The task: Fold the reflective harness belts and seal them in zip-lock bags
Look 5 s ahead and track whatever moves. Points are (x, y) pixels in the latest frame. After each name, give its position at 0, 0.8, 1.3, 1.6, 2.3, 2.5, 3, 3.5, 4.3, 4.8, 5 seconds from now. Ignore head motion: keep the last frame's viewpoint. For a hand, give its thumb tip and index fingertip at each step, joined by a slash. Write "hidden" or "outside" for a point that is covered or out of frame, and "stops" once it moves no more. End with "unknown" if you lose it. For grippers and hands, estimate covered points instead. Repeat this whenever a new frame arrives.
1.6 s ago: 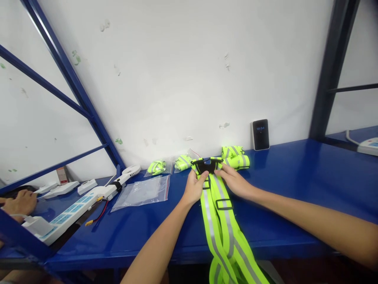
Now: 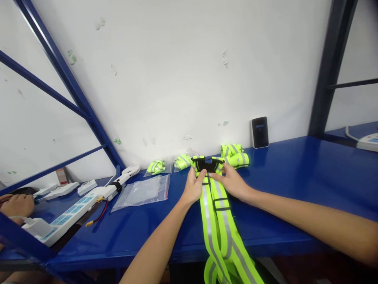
neon yellow reflective harness belt: (217, 213) (216, 211) (215, 212) (212, 210) (216, 210) (214, 211) (212, 208) (211, 206) (211, 209) (214, 212) (219, 207)
left hand: (205, 169)/(204, 163) (205, 170)/(204, 164) (204, 170)/(203, 164) (203, 170)/(201, 165) (208, 178)/(203, 165) (204, 171)/(199, 160) (202, 169)/(199, 164) (203, 171)/(200, 165) (203, 170)/(199, 163) (201, 178)/(201, 169) (204, 176)/(198, 159)
right hand: (209, 172)/(210, 167) (211, 175)/(208, 167) (210, 175)/(209, 169) (211, 170)/(206, 158) (214, 176)/(206, 168) (212, 173)/(211, 156) (208, 177)/(204, 167) (207, 180)/(205, 168) (208, 177)/(206, 169) (211, 175)/(204, 167) (214, 172)/(207, 161)

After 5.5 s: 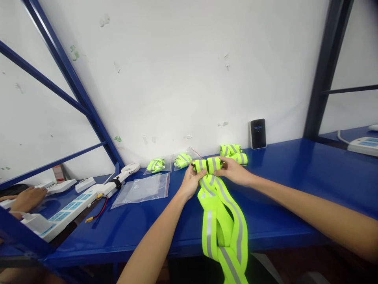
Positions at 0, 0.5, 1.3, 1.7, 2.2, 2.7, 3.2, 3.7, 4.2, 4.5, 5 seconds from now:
neon yellow reflective harness belt: (217, 205) (219, 206) (218, 203) (218, 203) (216, 204) (214, 203) (211, 202) (210, 200) (206, 184) (207, 187) (208, 192)
left hand: (207, 170)/(203, 163) (209, 172)/(204, 164) (211, 175)/(199, 160) (212, 173)/(206, 169) (216, 175)/(208, 168) (215, 174)/(211, 169) (210, 174)/(209, 167) (208, 171)/(206, 165) (193, 161)/(192, 159) (194, 160)/(196, 159) (197, 161)/(201, 160)
right hand: (214, 173)/(209, 154) (216, 159)/(208, 167) (214, 161)/(209, 164) (217, 158)/(210, 160) (220, 156)/(212, 158) (219, 159)/(212, 160) (213, 166)/(210, 158) (214, 169)/(214, 151) (214, 164)/(213, 156) (213, 163)/(212, 164) (209, 172)/(207, 161)

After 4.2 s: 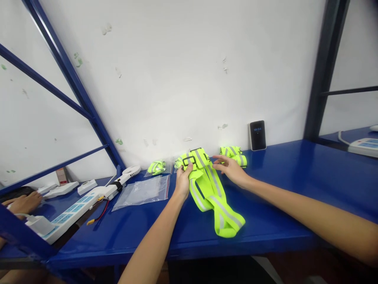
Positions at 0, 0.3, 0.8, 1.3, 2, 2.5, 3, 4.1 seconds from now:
neon yellow reflective harness belt: (206, 186) (206, 189) (207, 194) (204, 198) (208, 194) (200, 186) (196, 173) (196, 168)
left hand: (192, 163)/(192, 161) (193, 162)/(195, 161) (196, 163)/(200, 162) (202, 171)/(199, 165) (198, 167)/(202, 164) (200, 176)/(191, 162) (195, 170)/(194, 165) (200, 174)/(199, 168)
right hand: (213, 166)/(212, 158) (212, 165)/(211, 166) (208, 174)/(207, 163) (210, 172)/(206, 170) (212, 170)/(205, 164) (207, 170)/(205, 160) (199, 169)/(198, 158) (204, 159)/(205, 150)

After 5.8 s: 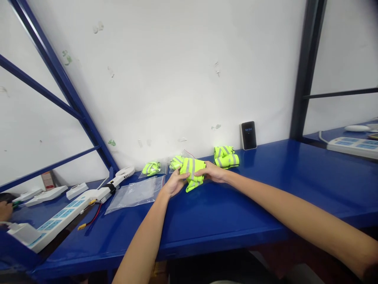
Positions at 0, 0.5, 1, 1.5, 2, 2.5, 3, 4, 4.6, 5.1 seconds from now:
neon yellow reflective harness belt: (193, 170) (197, 160) (195, 163) (196, 161) (199, 162) (194, 163) (196, 163) (192, 164) (187, 171) (187, 170)
left hand: (191, 174)/(190, 163) (198, 177)/(189, 161) (195, 172)/(190, 168) (190, 174)/(187, 163) (193, 170)/(189, 172) (194, 174)/(185, 174) (197, 179)/(197, 171) (194, 169)/(183, 162) (192, 174)/(187, 165) (190, 172)/(189, 165)
right hand: (195, 175)/(191, 169) (199, 159)/(197, 158) (196, 165)/(196, 160) (200, 161)/(199, 156) (199, 165)/(200, 156) (195, 167)/(194, 158) (196, 164)/(196, 159) (194, 170)/(191, 156) (198, 180)/(184, 166) (197, 179)/(182, 173)

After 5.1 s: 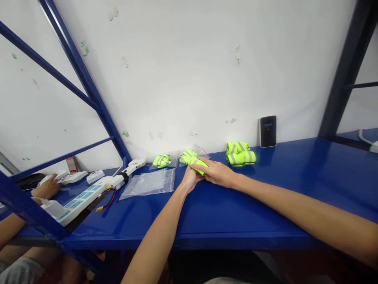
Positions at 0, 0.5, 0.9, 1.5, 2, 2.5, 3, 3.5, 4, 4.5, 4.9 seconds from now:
neon yellow reflective harness belt: (198, 165) (206, 159) (205, 160) (205, 161) (205, 157) (205, 163) (210, 158) (209, 159) (207, 166) (209, 169) (209, 168)
left hand: (201, 167)/(199, 159) (206, 167)/(194, 151) (203, 165)/(200, 154) (202, 164)/(200, 154) (203, 162)/(199, 152) (202, 169)/(201, 159) (213, 168)/(211, 160) (211, 168)/(209, 167) (208, 172)/(205, 175) (211, 176)/(205, 160) (211, 173)/(207, 162)
right hand: (208, 174)/(192, 167) (210, 163)/(206, 152) (203, 171)/(206, 147) (203, 168)/(205, 155) (205, 164)/(208, 147) (208, 157)/(208, 155) (214, 150)/(215, 150) (212, 156)/(210, 154) (206, 180)/(205, 161) (208, 169)/(208, 163) (209, 174)/(206, 161)

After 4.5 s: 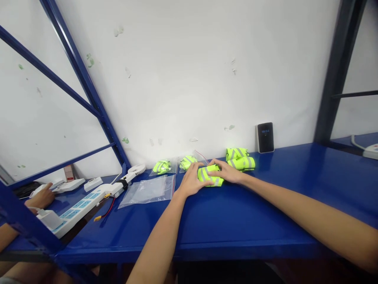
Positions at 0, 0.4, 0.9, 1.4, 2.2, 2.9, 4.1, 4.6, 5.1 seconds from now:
neon yellow reflective harness belt: (210, 175) (210, 174) (208, 174) (203, 178) (212, 165) (212, 172) (204, 175) (202, 176) (191, 178)
clear zip-lock bag: (148, 191) (148, 191) (148, 191) (155, 191) (184, 169) (185, 174) (186, 179) (189, 178) (190, 180)
left hand: (212, 182)/(205, 166) (212, 179)/(208, 168) (209, 176)/(206, 169) (173, 200)/(177, 172) (211, 180)/(207, 157) (216, 195)/(209, 161) (204, 188)/(203, 165) (207, 188)/(208, 166) (209, 186)/(213, 169)
right hand: (209, 175)/(209, 169) (210, 180)/(206, 167) (208, 181)/(205, 169) (204, 181)/(205, 172) (211, 167)/(214, 157) (208, 175)/(210, 161) (208, 181)/(206, 165) (205, 184)/(207, 168) (208, 184)/(207, 188)

